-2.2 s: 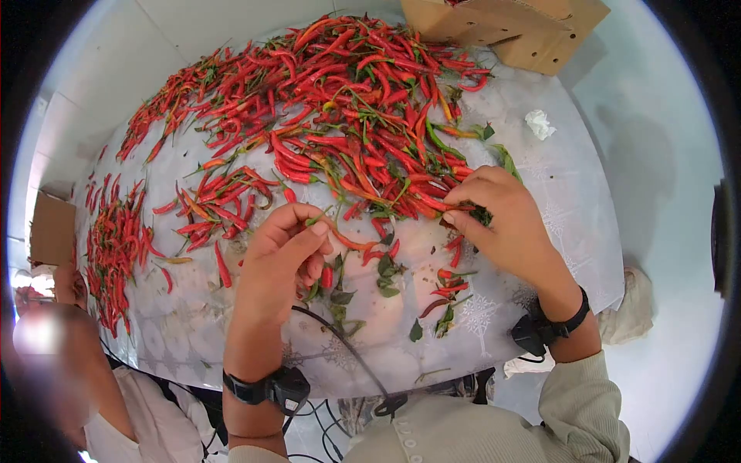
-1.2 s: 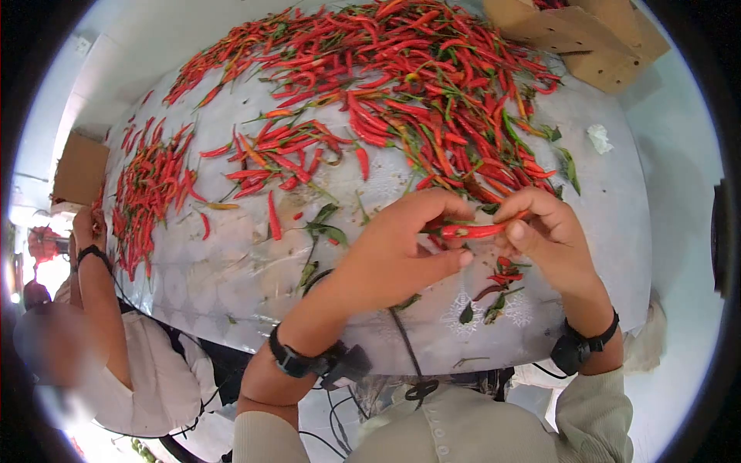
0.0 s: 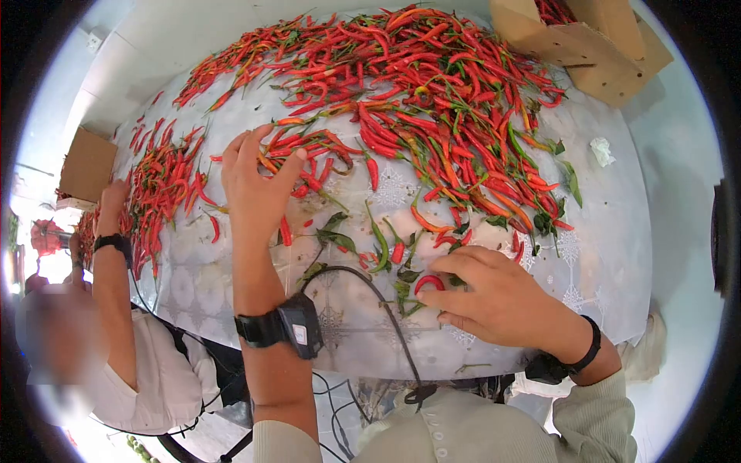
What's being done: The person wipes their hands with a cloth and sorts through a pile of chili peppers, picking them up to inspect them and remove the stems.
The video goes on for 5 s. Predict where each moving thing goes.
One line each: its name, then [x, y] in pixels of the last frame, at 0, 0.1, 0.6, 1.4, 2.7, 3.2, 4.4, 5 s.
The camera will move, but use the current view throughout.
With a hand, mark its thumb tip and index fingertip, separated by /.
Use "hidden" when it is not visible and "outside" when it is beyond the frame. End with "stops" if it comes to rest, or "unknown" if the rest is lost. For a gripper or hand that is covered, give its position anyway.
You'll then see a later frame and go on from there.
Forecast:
small bunch of red chilies: [304, 159] [306, 156] [390, 174] hidden hidden hidden hidden hidden
short curved red chili: [430, 281] [432, 278] [487, 227] hidden hidden hidden hidden hidden
long red chili: hidden hidden hidden [381, 190] [393, 207] [413, 197] [438, 222] hidden
plump red chili: hidden hidden hidden hidden hidden [477, 258] [492, 215] [466, 224]
left hand: [295, 155]/[267, 130] [308, 157]/[265, 128] [405, 183]/[392, 157] [282, 176]/[274, 153] [383, 213]/[383, 194] [418, 207]/[413, 187] [460, 231]/[453, 206] [469, 242]/[469, 213]
right hand: [453, 308]/[436, 293] [456, 309]/[441, 292] [505, 252]/[504, 238] [559, 179]/[558, 155] [494, 233]/[486, 215] [474, 271]/[487, 251] [504, 239]/[518, 218] [489, 256]/[501, 227]

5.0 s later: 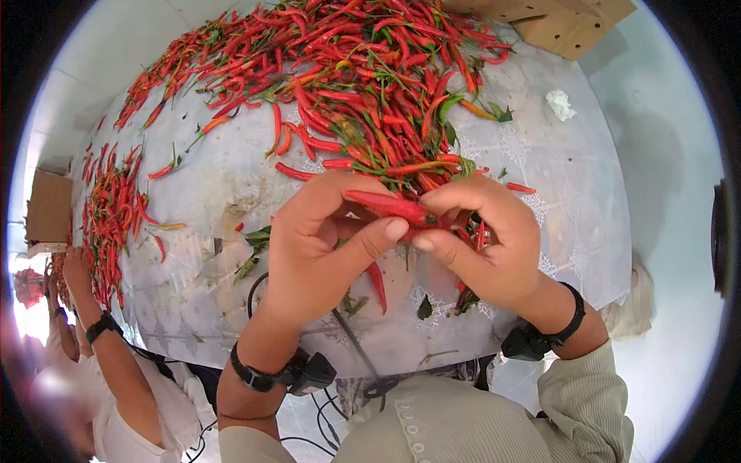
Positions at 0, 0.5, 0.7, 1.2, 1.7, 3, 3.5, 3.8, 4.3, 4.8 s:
plump red chili: [388, 206] [411, 221] [545, 140] hidden hidden hidden hidden hidden hidden hidden
red chili with long dark stem: hidden hidden [416, 234] [416, 234] [412, 234] [411, 214] [236, 106] hidden hidden hidden
small orange-red chili: hidden hidden [471, 268] [471, 268] [471, 268] [471, 268] [469, 268] [457, 261] [469, 174] [488, 131]
left hand: [394, 227]/[389, 193] [402, 239]/[395, 198] [343, 193]/[330, 168] [300, 170]/[297, 160] [325, 196]/[319, 180] [367, 234]/[365, 210] [222, 155]/[237, 141] [130, 181]/[152, 145] [366, 295]/[377, 258] [391, 253]/[391, 233]
right hand: [424, 241]/[433, 203] [423, 247]/[421, 209] [536, 162]/[538, 130] unknown

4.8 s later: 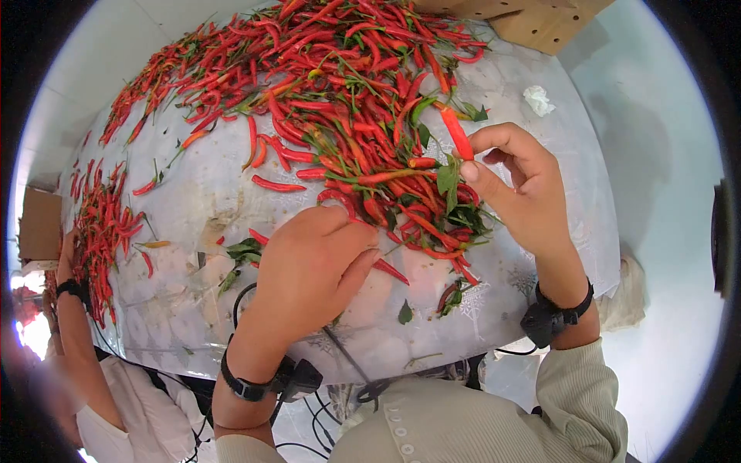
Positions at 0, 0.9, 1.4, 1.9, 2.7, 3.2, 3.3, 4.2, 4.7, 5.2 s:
small orange-red chili: [456, 133] [323, 180] [335, 193] [336, 191] [318, 190] [355, 205] [353, 206] hidden hidden hidden
thin orange-green chili: [391, 176] [385, 185] [426, 225] [358, 172] [333, 173] [376, 192] [377, 194] hidden hidden hidden
stubby orange-red chili piece: [423, 163] [423, 163] [423, 163] [423, 163] [413, 200] [385, 222] [387, 222] hidden hidden hidden
orange chili with brownish tip: hidden hidden hidden hidden hidden hidden hidden hidden [406, 189] [456, 156]
green leaf sprig: [448, 181] [448, 181] [448, 181] [448, 181] [406, 251] [416, 314] stops
left hand: [365, 260]/[364, 241] [332, 207]/[332, 184] [340, 217]/[343, 187] [340, 216]/[344, 198] [345, 211]/[353, 191] [376, 240]/[378, 204] [378, 242]/[378, 204] [136, 193]/[194, 151] [327, 244]/[313, 200] [362, 252]/[362, 214]
right hand: [458, 174]/[463, 157] [418, 190]/[410, 170] [416, 241]/[415, 214] [442, 160]/[446, 140] [419, 213]/[408, 187] [391, 238]/[385, 211] [392, 239]/[389, 209] [437, 183]/[445, 172] [417, 203]/[423, 184] [462, 165]/[457, 147]

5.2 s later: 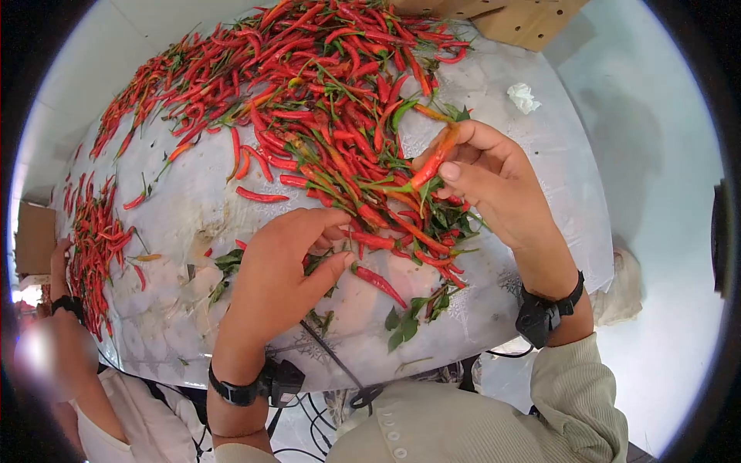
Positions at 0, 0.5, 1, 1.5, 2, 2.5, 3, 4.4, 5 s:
orange chili with brownish tip: [434, 160] [624, 125] hidden hidden hidden hidden hidden hidden hidden
hooked red chili: hidden [466, 188] [466, 188] [466, 188] [456, 197] [446, 192] [447, 212] hidden [468, 208]
slender orange chili: hidden hidden hidden [418, 234] [418, 234] [418, 234] [418, 234] [418, 234] [410, 205]
left hand: [345, 261]/[342, 222] [315, 228]/[305, 190] [294, 226]/[289, 188] [301, 215]/[297, 196] [305, 218]/[303, 207] [306, 217]/[303, 205] [306, 219]/[303, 207] [301, 223]/[299, 211] [331, 244]/[328, 226]
right hand: [440, 169]/[435, 150] [602, 141]/[645, 118] [492, 37]/[498, 36] [483, 180]/[487, 167] [463, 207]/[457, 195] [455, 209]/[440, 187] [451, 225]/[440, 202] [441, 252]/[448, 235] [432, 233]/[430, 215]

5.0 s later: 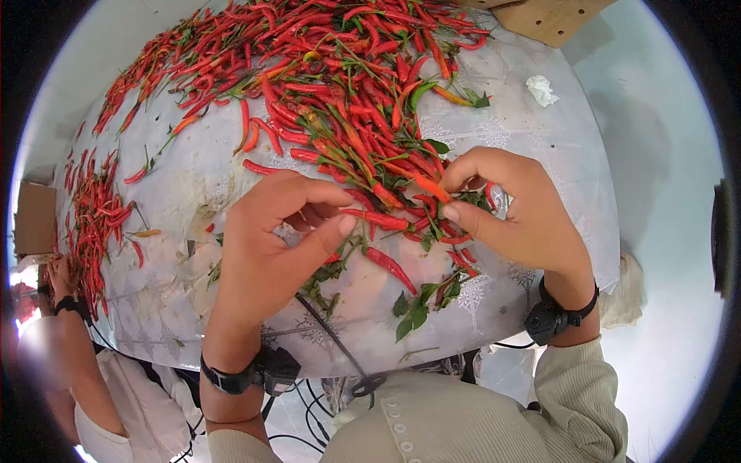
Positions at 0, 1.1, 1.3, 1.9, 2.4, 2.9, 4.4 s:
slender orange chili: [428, 186] [306, 165] [328, 184] [365, 199] hidden hidden hidden
bright red stemless chili: [379, 219] [379, 230] [393, 229] [373, 213] hidden hidden hidden
tapered crimson chili: [390, 267] [390, 267] [390, 267] [390, 267] [374, 275] [397, 207] [381, 231]
slim red chili: hidden hidden [263, 210] [263, 210] [263, 210] [275, 211] [387, 240]
left hand: [344, 221]/[342, 201] [284, 170]/[310, 163] [309, 187]/[335, 177] [346, 223]/[365, 197] [77, 205]/[104, 163] [289, 227]/[262, 227] [370, 261]/[383, 239]
right hand: [452, 216]/[451, 197] [407, 237]/[401, 208] [409, 230]/[405, 198] [399, 225]/[404, 197] [391, 297]/[391, 274] [417, 219]/[415, 199] [409, 245]/[407, 243]

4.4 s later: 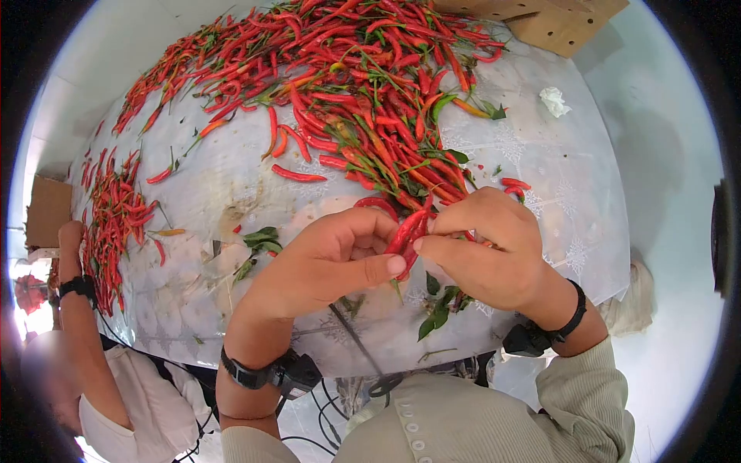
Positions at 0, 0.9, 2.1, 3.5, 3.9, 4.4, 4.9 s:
curved green chili: [325, 262] [325, 262] [325, 262] [432, 173] [433, 171] [389, 214] [365, 214]
broken red chili piece: [336, 243] [336, 243] [336, 243] hidden [401, 241] [391, 258] [381, 263]
left hand: [398, 262]/[409, 242] [399, 268]/[405, 252] [278, 262]/[276, 231] [370, 255]/[370, 237] [391, 231]/[387, 219] [386, 227]/[378, 204] [380, 237]/[380, 219]
right hand: [434, 247]/[432, 245] [427, 256]/[433, 230] [455, 215]/[449, 196] [453, 207]/[444, 200] [453, 205]/[445, 196] [421, 250]/[424, 233] [411, 259]/[412, 237]

